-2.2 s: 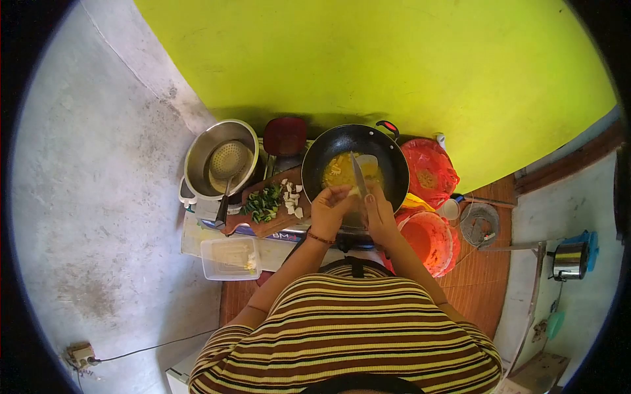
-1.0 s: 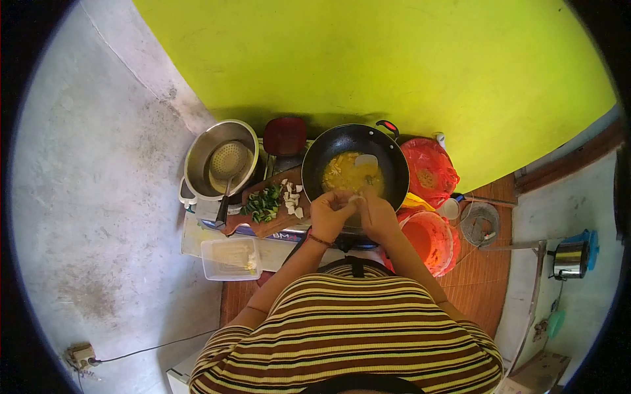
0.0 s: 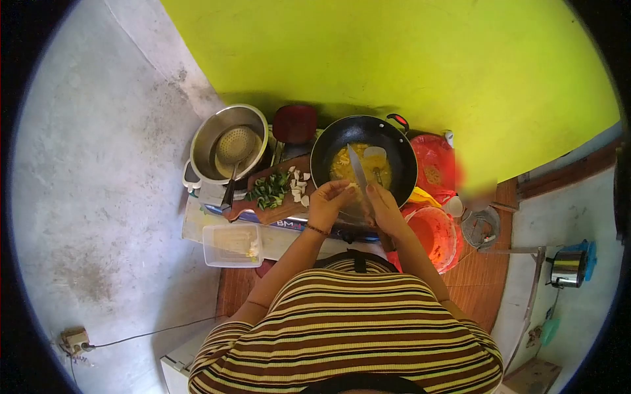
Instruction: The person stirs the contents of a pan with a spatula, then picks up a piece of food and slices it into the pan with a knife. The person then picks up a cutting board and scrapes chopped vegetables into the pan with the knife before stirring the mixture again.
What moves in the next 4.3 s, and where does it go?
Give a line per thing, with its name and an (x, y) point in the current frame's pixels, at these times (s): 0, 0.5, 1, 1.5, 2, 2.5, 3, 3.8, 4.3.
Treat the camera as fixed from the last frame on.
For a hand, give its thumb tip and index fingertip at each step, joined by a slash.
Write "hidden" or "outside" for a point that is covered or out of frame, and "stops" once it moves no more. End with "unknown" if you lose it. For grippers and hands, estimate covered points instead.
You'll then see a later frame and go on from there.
kitchen knife: (364, 189) (307, 223) (242, 243) (240, 243) (240, 248) (233, 240) (219, 233) (271, 221) (361, 205)
small pale yellow food piece: (352, 185) (293, 212) (232, 243) hidden hidden hidden hidden (238, 240) (238, 240)
pale yellow food chunk: (251, 250) (251, 250) hidden hidden hidden hidden (223, 242) (264, 226) (334, 202)
left hand: (349, 190)/(348, 183) (287, 216)/(289, 208) (231, 246)/(231, 239) (250, 244)/(250, 239) (253, 238)/(252, 235) (238, 232)/(241, 234) (231, 248)/(230, 234) (268, 216)/(278, 214) (336, 204)/(343, 189)
right hand: (371, 185)/(362, 196) (305, 216)/(304, 223) (246, 252)/(247, 243) (240, 254)/(243, 243) (239, 257)/(242, 245) (233, 249)/(236, 237) (217, 243)/(221, 231) (272, 230)/(273, 215) (343, 212)/(355, 202)

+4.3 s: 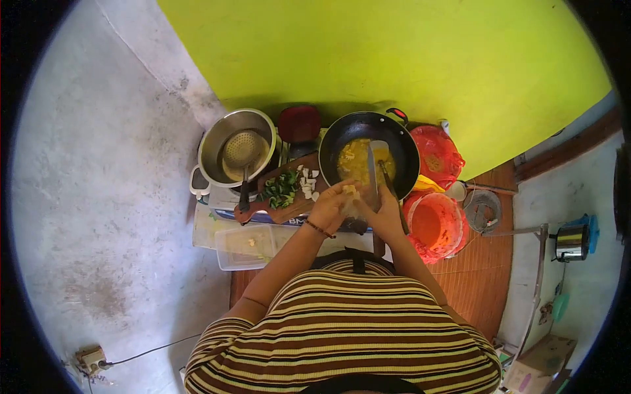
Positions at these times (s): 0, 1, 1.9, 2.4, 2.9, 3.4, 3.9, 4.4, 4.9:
kitchen knife: (375, 192) (398, 168) (398, 174) (390, 175) (385, 182) (384, 174) (389, 161) (380, 165) (382, 173)
pale yellow food chunk: (350, 191) (381, 183) (378, 170) (381, 179) (369, 181) (367, 181) (370, 164) (367, 168) (364, 172)
left hand: (351, 193)/(355, 180) (367, 175)/(373, 173) (372, 177)/(373, 170) (376, 177)/(377, 172) (372, 184)/(372, 179) (376, 181)/(374, 179) (364, 169)/(362, 167) (372, 169)/(368, 165) (372, 171)/(369, 171)
right hand: (359, 201)/(368, 190) (395, 177)/(399, 170) (391, 177)/(390, 169) (395, 180)/(388, 165) (386, 185)/(382, 176) (388, 174)/(387, 176) (393, 162)/(389, 168) (385, 166)/(379, 170) (382, 168)/(384, 168)

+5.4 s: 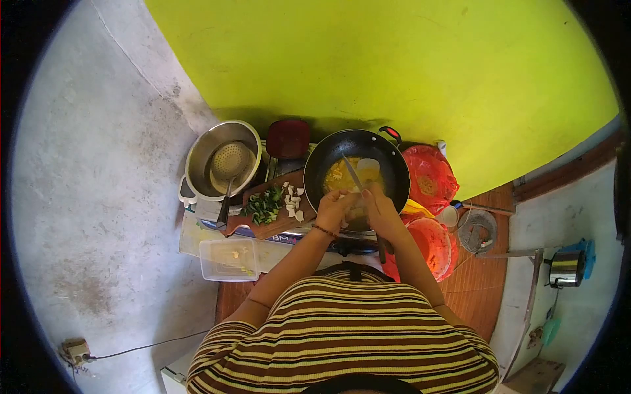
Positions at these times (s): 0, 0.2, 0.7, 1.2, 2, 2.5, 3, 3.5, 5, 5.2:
kitchen knife: (363, 192) (362, 192) (367, 191) (376, 188) (358, 198) (364, 194) (366, 200) (371, 190) (360, 206) (365, 199)
left hand: (353, 194)/(352, 195) (355, 197)/(353, 194) (355, 200)/(353, 195) (353, 198)/(351, 194) (357, 204)/(351, 187) (356, 207)/(351, 194) (352, 205)/(353, 196) stops
right hand: (367, 192)/(368, 197) (367, 192)/(366, 201) (371, 191)/(372, 199) (381, 186)/(375, 194) (365, 202)/(364, 197) (370, 197)/(371, 197) (373, 196)/(364, 202) (375, 192)/(374, 193) (359, 206)/(364, 200) (365, 200)/(370, 197)

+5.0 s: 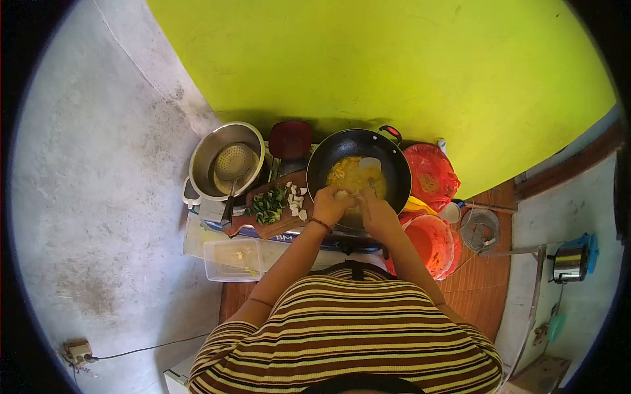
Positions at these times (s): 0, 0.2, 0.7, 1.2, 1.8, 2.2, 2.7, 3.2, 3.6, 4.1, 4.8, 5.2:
kitchen knife: (363, 202) (367, 195) (369, 189) (368, 196) (371, 193) (371, 193) (363, 198) (368, 191) (366, 191) (365, 201) (362, 190) (366, 192)
right hand: (362, 202)/(366, 196) (367, 196)/(372, 193) (371, 194)/(370, 188) (363, 204)/(364, 196) (360, 203)/(367, 197) (363, 203)/(368, 197) (371, 198)/(361, 197) (372, 193)/(370, 196) (372, 193)/(365, 193) (363, 201)/(364, 193) (367, 190)/(361, 196) (371, 190)/(361, 198)

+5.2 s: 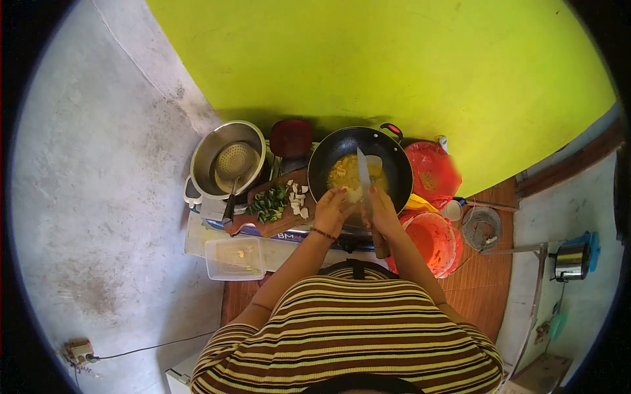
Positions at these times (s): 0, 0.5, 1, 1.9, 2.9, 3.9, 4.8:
kitchen knife: (367, 189) (358, 197) (362, 193) (363, 191) (361, 199) (358, 198) (364, 202)
right hand: (372, 187)/(362, 196) (362, 197)/(362, 193) (368, 192)/(361, 199) (369, 195)/(362, 190) (362, 199)/(364, 193) stops

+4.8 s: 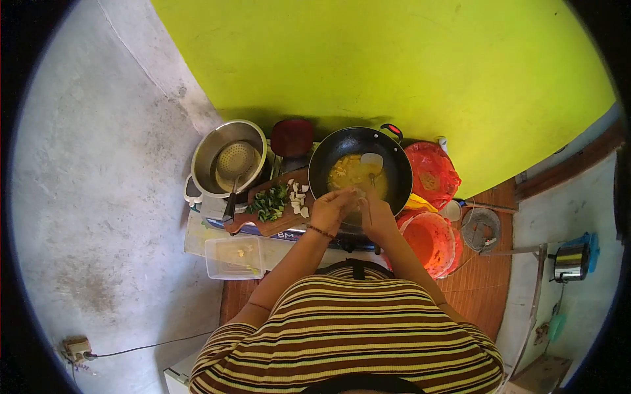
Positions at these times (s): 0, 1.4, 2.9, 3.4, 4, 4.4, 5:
kitchen knife: (365, 200) (363, 186) (368, 192) (297, 223) (250, 268) stops
pale yellow food chunk: (355, 192) (355, 191) (346, 196) (292, 229) (234, 254) (230, 253) (223, 253)
left hand: (349, 191)/(352, 188) (354, 194)/(354, 187) (342, 201)/(341, 191) (291, 232)/(290, 225) (242, 261)/(241, 258) (250, 256)/(247, 252) (252, 251)/(249, 245)
right hand: (363, 199)/(361, 186) (368, 188)/(367, 189) (370, 191)/(364, 193) (298, 228)/(292, 224) (258, 278)/(254, 264) stops

